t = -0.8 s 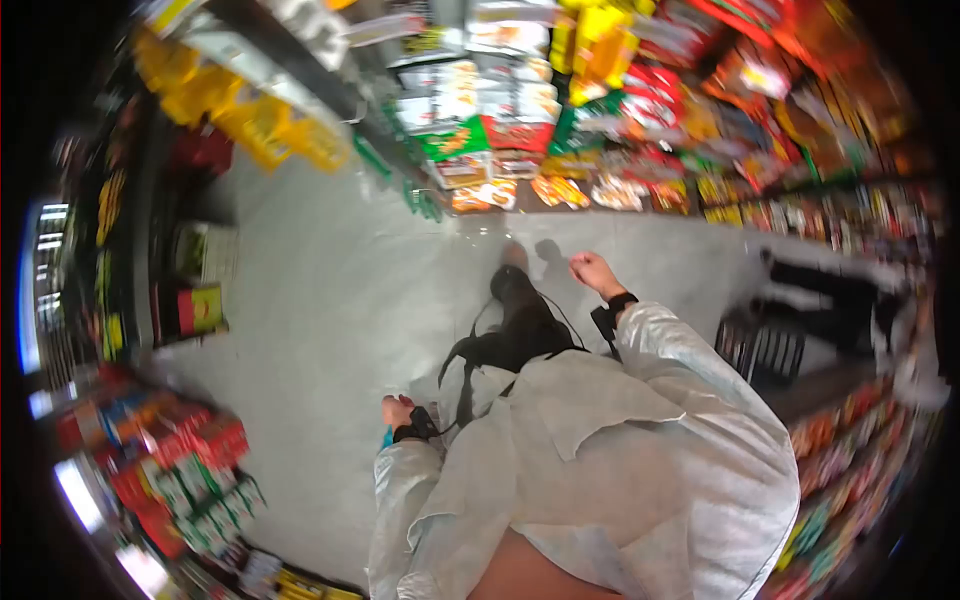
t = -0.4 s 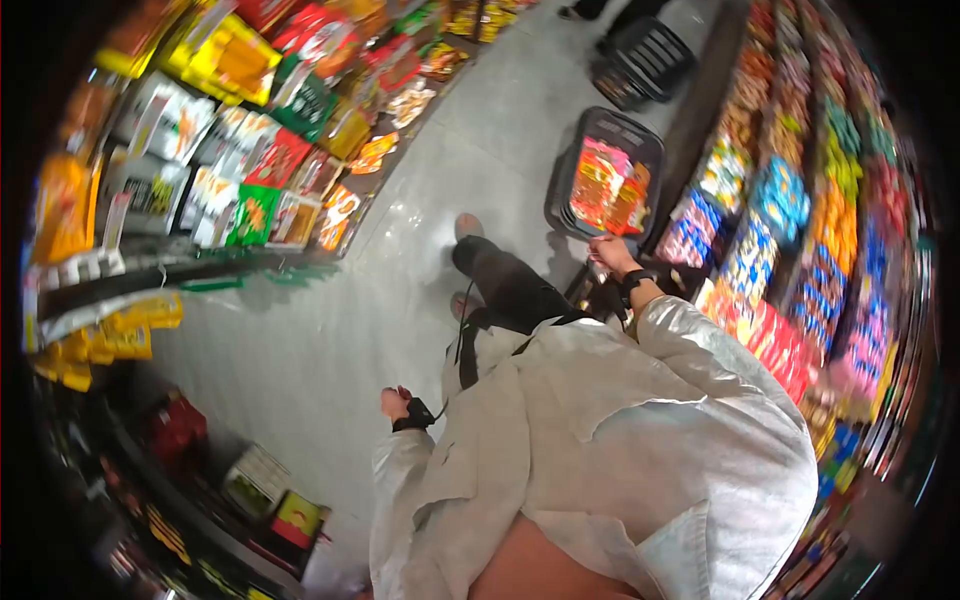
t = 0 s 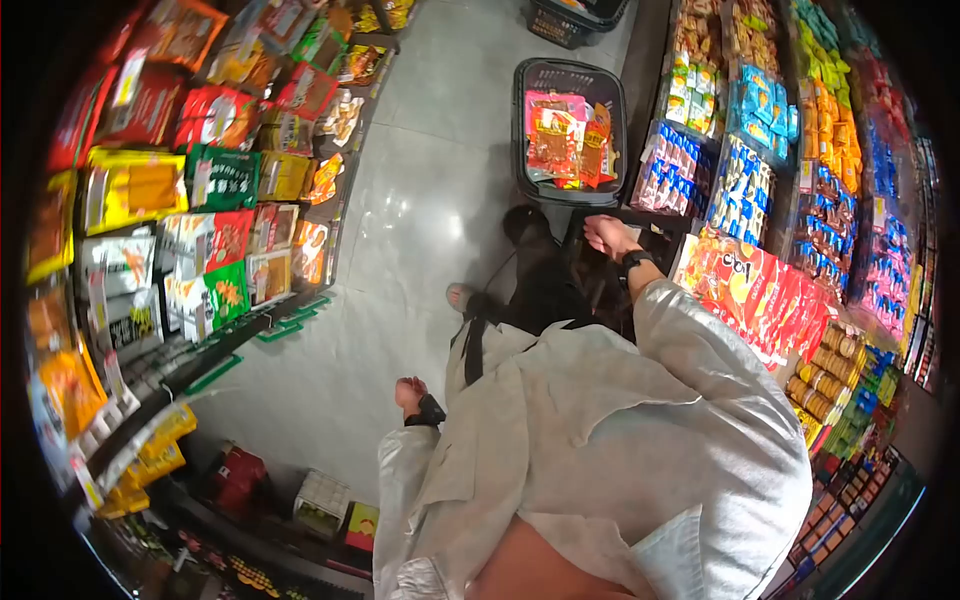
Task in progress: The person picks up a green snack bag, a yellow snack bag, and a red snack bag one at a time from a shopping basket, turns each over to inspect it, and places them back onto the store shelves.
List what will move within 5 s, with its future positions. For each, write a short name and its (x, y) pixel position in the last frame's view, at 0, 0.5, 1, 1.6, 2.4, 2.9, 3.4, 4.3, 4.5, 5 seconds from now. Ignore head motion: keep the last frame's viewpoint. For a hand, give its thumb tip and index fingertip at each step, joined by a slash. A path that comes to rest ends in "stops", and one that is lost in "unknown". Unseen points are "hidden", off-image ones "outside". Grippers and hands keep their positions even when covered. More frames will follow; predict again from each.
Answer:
orange snack bag with yellow label: (597, 150) (596, 133) (589, 116) (381, 133) (248, 231) (293, 105) (355, 35) (357, 46) (372, 67) (363, 119)
left hand: (400, 378)/(404, 377) (439, 411)/(430, 415) (403, 372)/(407, 376) (366, 169)/(348, 156) (238, 286)/(235, 270) (305, 147)/(292, 144) (350, 70)/(322, 76) (370, 79)/(344, 74) (381, 97)/(357, 90) (397, 168)/(363, 156)
right hand: (588, 218)/(584, 219) (589, 155)/(594, 156) (584, 135)/(585, 136) (398, 136)/(401, 128) (263, 226)/(258, 223) (328, 95)/(325, 96) (392, 30)/(384, 34) (397, 30)/(385, 41) (413, 60)/(399, 68) (400, 101)/(388, 107)

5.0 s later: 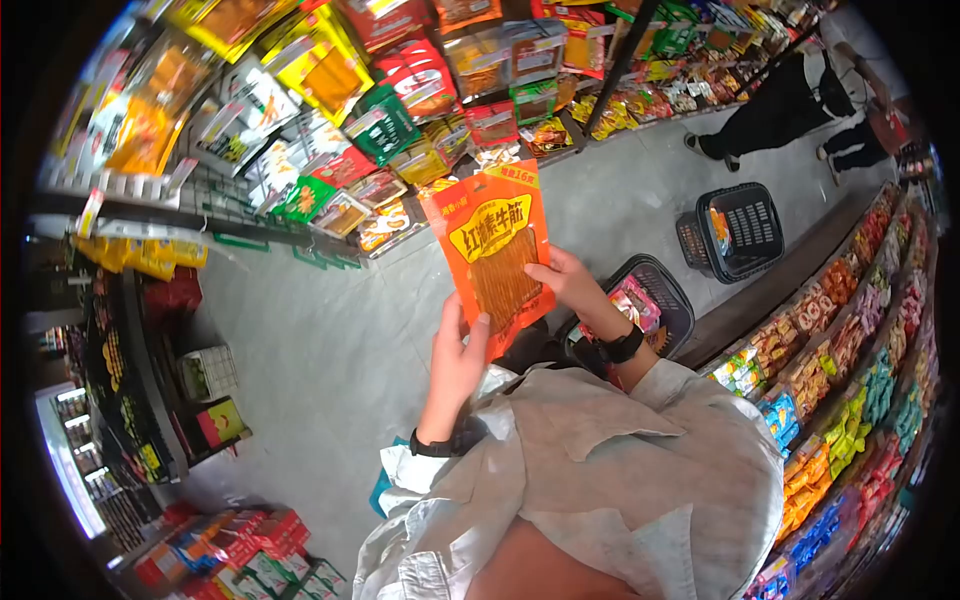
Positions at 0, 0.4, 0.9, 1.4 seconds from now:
orange snack bag with yellow label: (497, 255) (427, 355) (409, 366) (486, 254)
left hand: (482, 319)/(472, 287) (410, 392)/(401, 366) (399, 404)/(392, 381) (461, 299)/(452, 271)
right hand: (528, 266)/(519, 255) (464, 379)/(457, 358) (449, 375)/(444, 340) (508, 230)/(506, 199)

